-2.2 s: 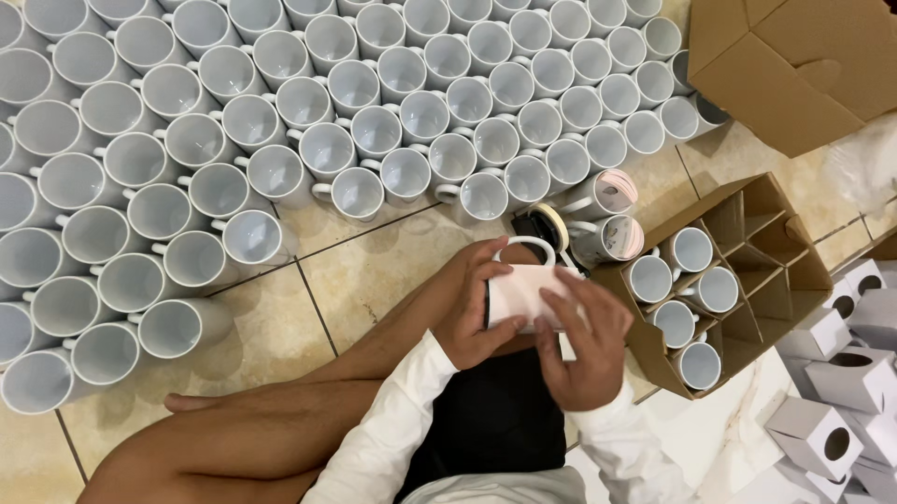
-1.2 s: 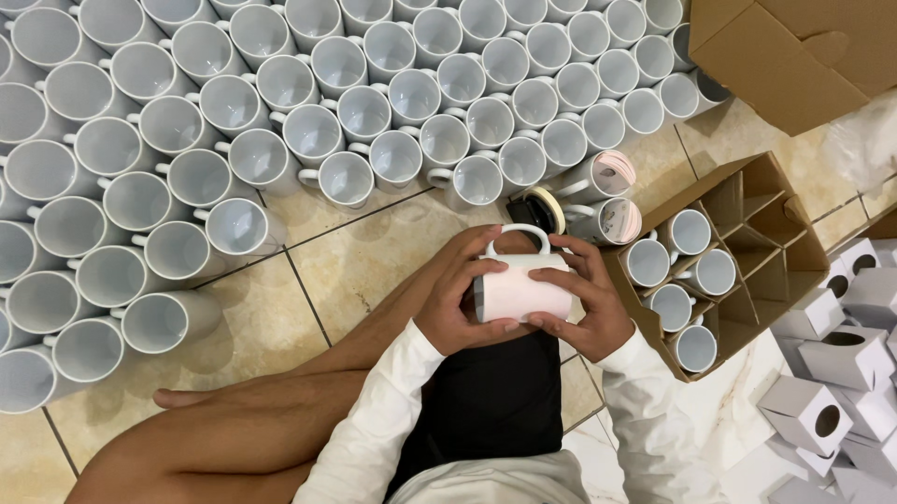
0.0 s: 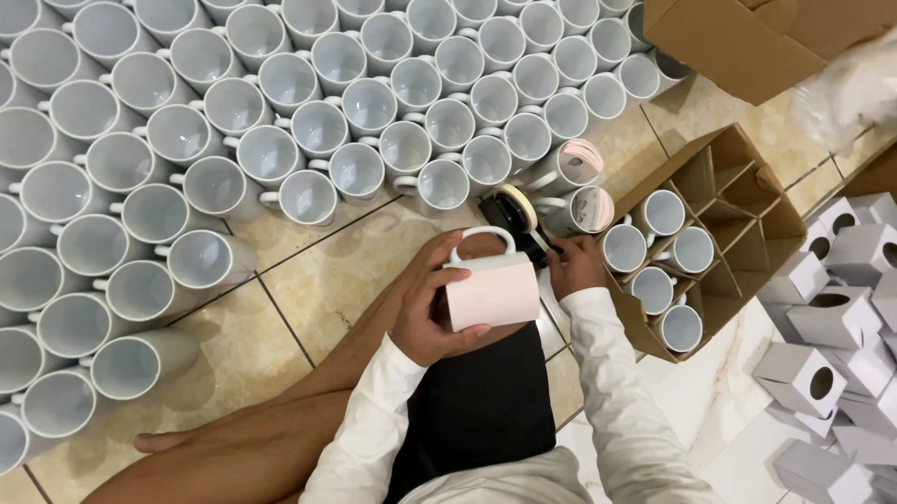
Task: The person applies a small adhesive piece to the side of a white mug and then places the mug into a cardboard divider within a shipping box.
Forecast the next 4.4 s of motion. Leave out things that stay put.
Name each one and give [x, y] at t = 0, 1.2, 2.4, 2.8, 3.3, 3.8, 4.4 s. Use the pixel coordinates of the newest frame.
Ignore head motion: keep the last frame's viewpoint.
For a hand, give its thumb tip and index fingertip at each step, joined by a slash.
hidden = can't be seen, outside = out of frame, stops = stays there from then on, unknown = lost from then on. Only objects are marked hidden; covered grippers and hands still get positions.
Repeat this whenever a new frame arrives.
white ceramic mug: [491, 290] [496, 290] [499, 297] [501, 298] stops
pale pink transfer paper: [493, 297] [498, 297] [500, 306] [500, 312] [506, 314] [504, 305] [508, 305]
left hand: [494, 327]/[470, 274] [493, 326]/[469, 274] [505, 334]/[483, 282] [504, 337]/[489, 290] [509, 336]/[495, 292] [505, 331]/[483, 281] [508, 332]/[485, 285]
right hand: [550, 251]/[555, 242] [557, 266]/[562, 255] [511, 275]/[512, 263] [486, 287]/[497, 253] [500, 300]/[519, 252] [558, 258]/[560, 247] [546, 254]/[547, 258]

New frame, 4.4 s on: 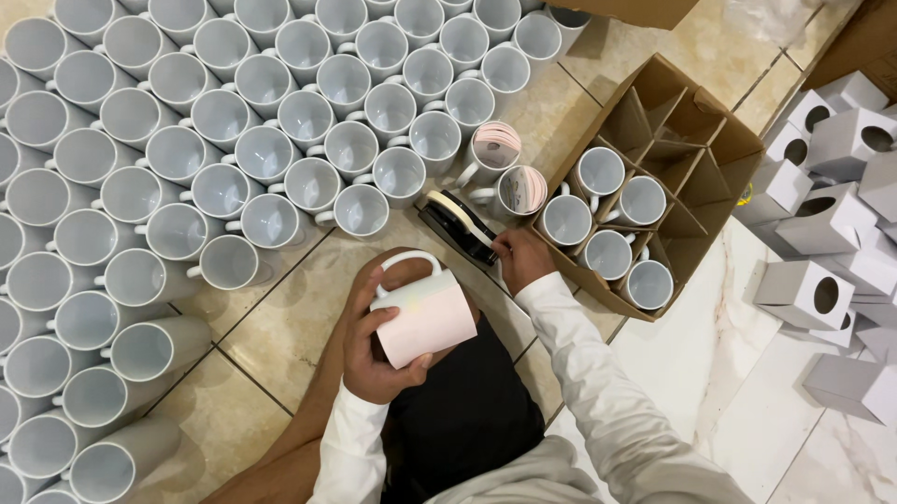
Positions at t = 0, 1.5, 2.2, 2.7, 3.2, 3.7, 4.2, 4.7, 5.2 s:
white ceramic mug: [423, 316] [404, 317] [416, 310] [416, 303] [413, 308] [424, 303] [406, 340] [413, 326] [420, 324]
pale pink transfer paper: [426, 325] [408, 322] [420, 316] [420, 309] [417, 313] [428, 308] [388, 308] hidden hidden
left hand: [434, 352]/[397, 311] [415, 348]/[375, 303] [418, 349]/[379, 305] [413, 344]/[374, 301] [410, 350]/[374, 307] [421, 348]/[411, 338] [422, 383]/[412, 380] [404, 325]/[405, 325] [416, 334]/[414, 327]
right hand: [493, 243]/[497, 245] [449, 341]/[479, 313] [439, 333]/[487, 299] [447, 324]/[458, 288] [439, 329]/[454, 298] [453, 324]/[459, 305] [442, 347]/[459, 326] [525, 196]/[536, 193] [526, 195]/[541, 187]

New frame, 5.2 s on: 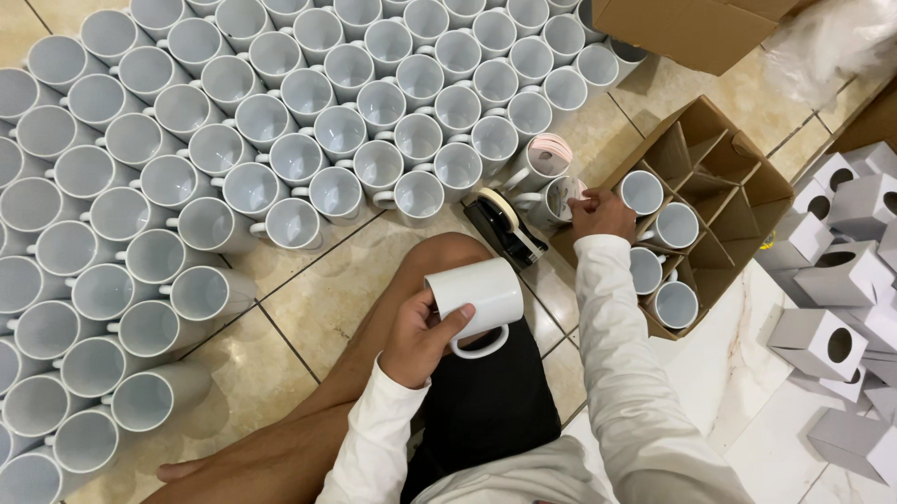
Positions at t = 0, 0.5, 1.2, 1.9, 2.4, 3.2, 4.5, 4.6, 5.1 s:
pale pink transfer paper: [575, 196] [566, 193] [470, 287] [473, 297] stops
left hand: [472, 303]/[468, 299] [464, 288]/[470, 287] [459, 290]/[459, 290] [467, 306]/[424, 298] [483, 339]/[446, 269] [480, 328]/[451, 275] stops
right hand: [568, 206]/[582, 200] [589, 203]/[596, 199] [476, 316]/[483, 294] [481, 318]/[484, 278] [488, 317]/[485, 278] [489, 313]/[484, 273] [538, 248]/[540, 248] [544, 255]/[547, 248] [556, 272]/[564, 256]

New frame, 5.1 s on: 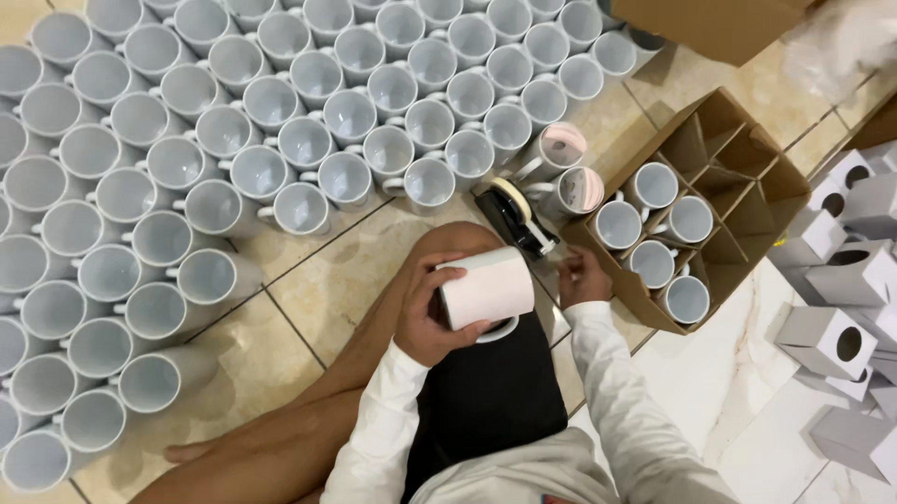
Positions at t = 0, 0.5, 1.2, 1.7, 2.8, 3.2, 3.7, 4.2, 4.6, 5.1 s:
right hand: [561, 266]/[570, 250] [492, 265]/[491, 260] [480, 271]/[500, 240] [547, 244]/[552, 224] [547, 252]/[550, 242] [557, 258]/[569, 250] [539, 297]/[576, 300] [491, 319]/[536, 317] [493, 322]/[534, 319] [501, 320]/[535, 317]

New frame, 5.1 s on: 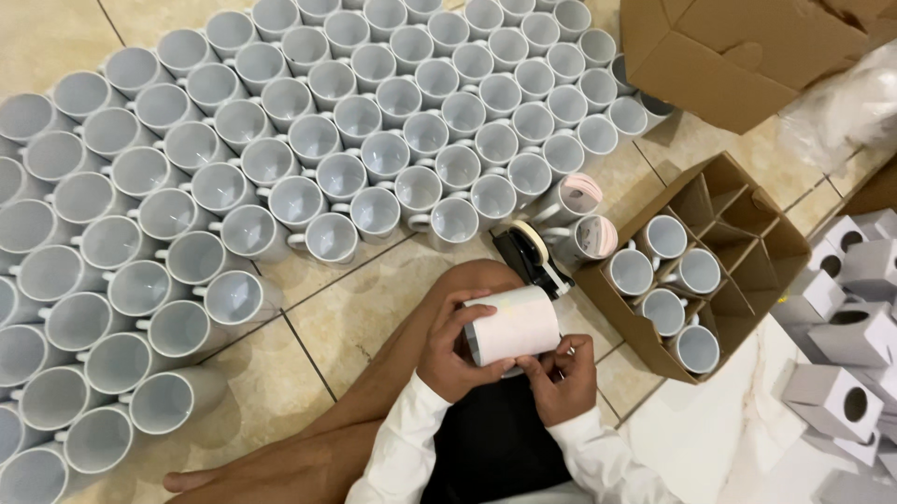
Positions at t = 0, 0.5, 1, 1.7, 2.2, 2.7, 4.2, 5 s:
white ceramic mug: [512, 325] [511, 325] [516, 352] [635, 357] [756, 324] [744, 313] [748, 324] [714, 324]
pale pink transfer paper: [516, 330] [513, 331] hidden hidden hidden [727, 296] [724, 313] hidden
left hand: [513, 361]/[494, 312] [515, 360]/[491, 309] [551, 368]/[506, 311] [680, 385]/[660, 313] [751, 327]/[759, 281] [720, 322]/[733, 310] [745, 354]/[770, 339] [721, 354]/[747, 360]
right hand: [524, 356]/[557, 355] [520, 362]/[560, 350] [513, 335]/[520, 306] [643, 327]/[634, 316] [753, 300]/[742, 293] [755, 289]/[743, 286] [753, 302]/[743, 294] [715, 303]/[705, 294]

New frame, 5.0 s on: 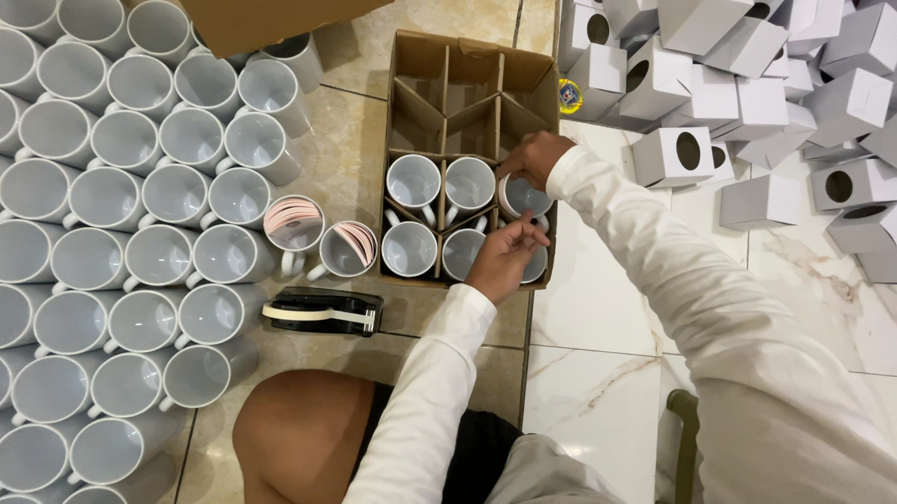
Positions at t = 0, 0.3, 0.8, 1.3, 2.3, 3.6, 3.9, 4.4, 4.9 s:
white ceramic mug: [202, 375] [202, 375] [202, 375] [202, 375] [202, 375] [205, 486] [277, 434] [289, 419] [292, 415]
left hand: [529, 249]/[548, 241] [519, 258]/[541, 240] [485, 267]/[499, 247] [219, 446]/[207, 427] outside outside outside outside [200, 503]/[165, 479]
right hand: [510, 175]/[495, 176] [511, 174]/[503, 166] [515, 174]/[513, 172] [221, 408]/[199, 419] [150, 486]/[146, 476] outside [177, 482]/[182, 499] [229, 467]/[194, 433] [231, 456]/[200, 421]

